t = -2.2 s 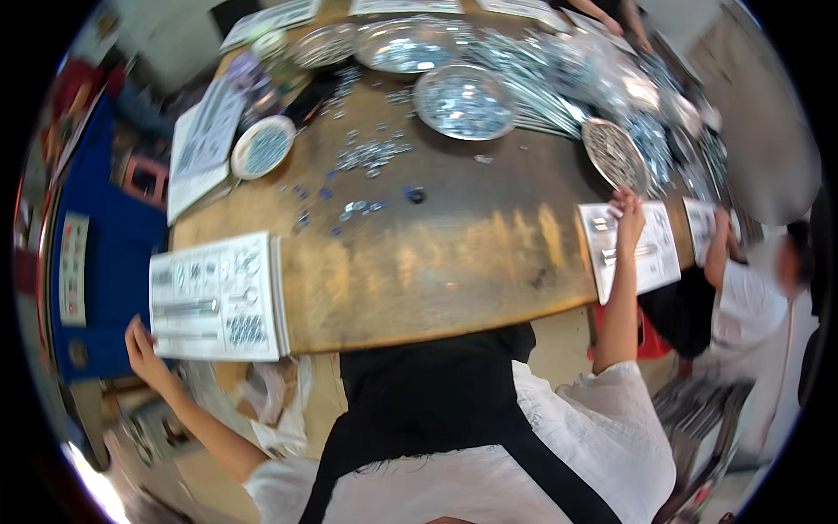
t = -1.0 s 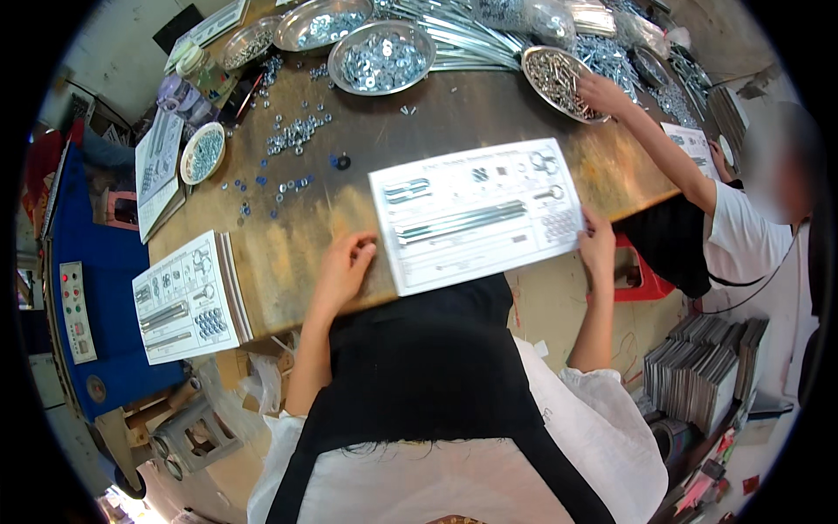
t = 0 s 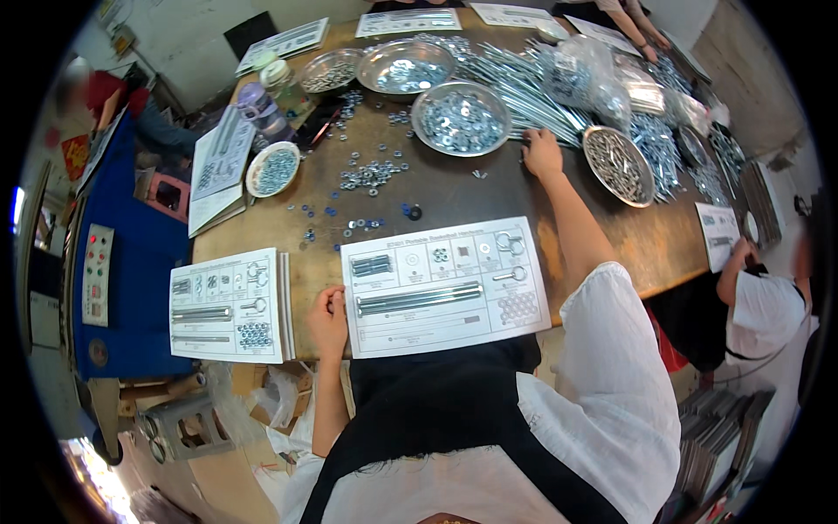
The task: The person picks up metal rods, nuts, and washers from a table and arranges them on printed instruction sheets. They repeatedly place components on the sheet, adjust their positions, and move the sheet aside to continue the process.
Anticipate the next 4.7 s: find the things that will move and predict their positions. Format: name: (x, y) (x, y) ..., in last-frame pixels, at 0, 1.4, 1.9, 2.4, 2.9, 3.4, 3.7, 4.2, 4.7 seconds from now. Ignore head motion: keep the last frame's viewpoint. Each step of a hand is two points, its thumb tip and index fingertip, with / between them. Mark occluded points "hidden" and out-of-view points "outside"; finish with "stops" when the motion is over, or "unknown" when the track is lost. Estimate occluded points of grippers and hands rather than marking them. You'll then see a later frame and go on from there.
long steel bolt: (550, 127) (413, 331) (421, 329) stops
black washer: (414, 212) (414, 212) (414, 212) (417, 209) (361, 205) (308, 203) stops
left hand: (338, 292)/(340, 289) (367, 345)/(363, 333) (360, 328)/(357, 315) (374, 227)/(372, 220) (334, 225)/(326, 218) (316, 238)/(309, 230) (387, 231)/(384, 216) (433, 252)/(440, 245) (368, 171)/(368, 159)
right hand: (525, 147)/(526, 136) (456, 315)/(454, 311) (479, 299)/(476, 293) (409, 218)/(417, 206) (414, 221)/(416, 215) (329, 213)/(333, 206) (419, 216)/(402, 218) (698, 178)/(684, 173) (428, 181)/(419, 163)

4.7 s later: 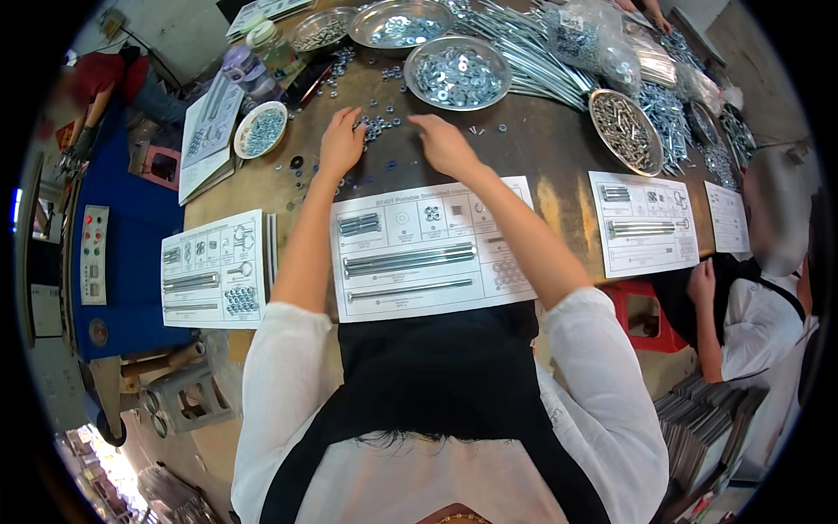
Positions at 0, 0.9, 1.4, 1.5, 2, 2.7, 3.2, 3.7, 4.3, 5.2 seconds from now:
small bunch of lock nuts: hidden hidden hidden hidden hidden hidden hidden (433, 171) (523, 204) (529, 272)
small bunch of lock nuts: hidden hidden hidden hidden hidden hidden hidden (399, 181) (421, 172) (508, 271)
left hand: (362, 126)/(363, 114) (391, 171)/(386, 162) (394, 179)/(389, 169) (399, 179)/(394, 168) (407, 180)/(404, 161) (379, 161)/(380, 161) (386, 166)/(379, 157) (408, 186)/(401, 167) (426, 180)/(424, 169) (504, 276)/(512, 264)
right hand: (425, 137)/(415, 118) (410, 170)/(408, 154) (433, 172)/(431, 157) (426, 175)/(425, 160) (458, 162)/(458, 155) (529, 168)/(523, 153) (420, 158)/(419, 150) (436, 178)/(434, 166) (524, 211)/(526, 200) (529, 280)/(529, 266)

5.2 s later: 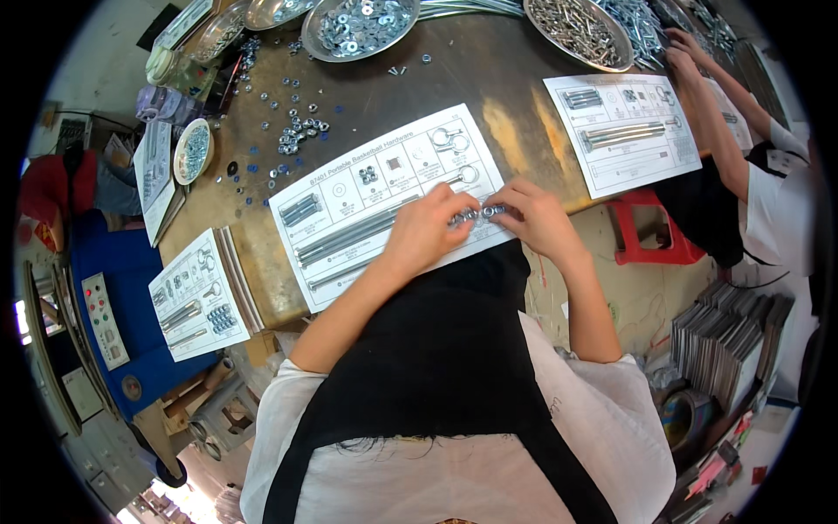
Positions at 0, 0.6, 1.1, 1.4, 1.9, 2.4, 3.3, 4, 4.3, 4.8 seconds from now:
small bunch of lock nuts: hidden hidden hidden hidden (333, 122) (367, 105) (484, 208) hidden hidden hidden
small bunch of lock nuts: hidden hidden hidden hidden (318, 141) (314, 145) (464, 215) hidden hidden hidden
left hand: (464, 222)/(469, 206) (474, 237)/(470, 217) (304, 132)/(297, 131) (314, 143)/(308, 145) (316, 139)/(307, 138) (321, 148)/(315, 140) (449, 210)/(456, 198) (292, 147)/(287, 141) (300, 159)/(295, 150) (304, 163)/(296, 161)
right hand: (496, 219)/(492, 203) (494, 223)/(489, 208) (350, 132)/(344, 127) (331, 128)/(331, 118) (332, 129)/(325, 120) (367, 116)/(363, 106) (487, 199)/(477, 195) (311, 118)/(308, 111) (341, 132)/(335, 123) (301, 142)/(299, 134)

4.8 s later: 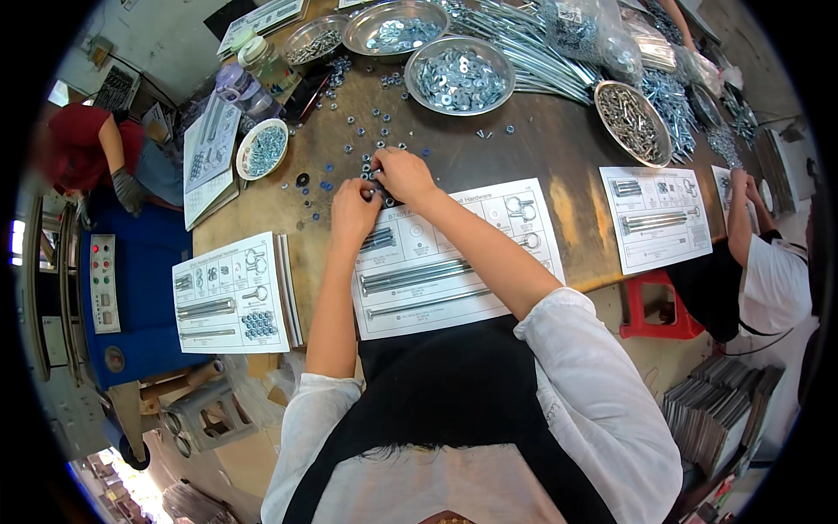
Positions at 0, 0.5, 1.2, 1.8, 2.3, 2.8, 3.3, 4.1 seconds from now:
small bunch of lock nuts: (420, 172) (422, 176) (446, 167) (556, 228) (531, 255) stops
small bunch of lock nuts: (369, 194) (369, 178) (399, 193) (398, 194) (518, 258) (518, 265) (511, 268) (511, 268)
left hand: (378, 195)/(369, 191) (365, 180)/(367, 175) (399, 201)/(403, 189) (398, 199)/(405, 191) (514, 263)/(521, 255) (514, 267)/(523, 257) (473, 147)/(486, 127) (455, 190)/(454, 183)
right hand: (379, 173)/(378, 165) (434, 175)/(423, 170) (448, 175)/(447, 162) (558, 236)/(558, 224) (543, 262)/(537, 250) (545, 259)/(539, 254) (506, 144)/(497, 131) (498, 179)/(501, 168)

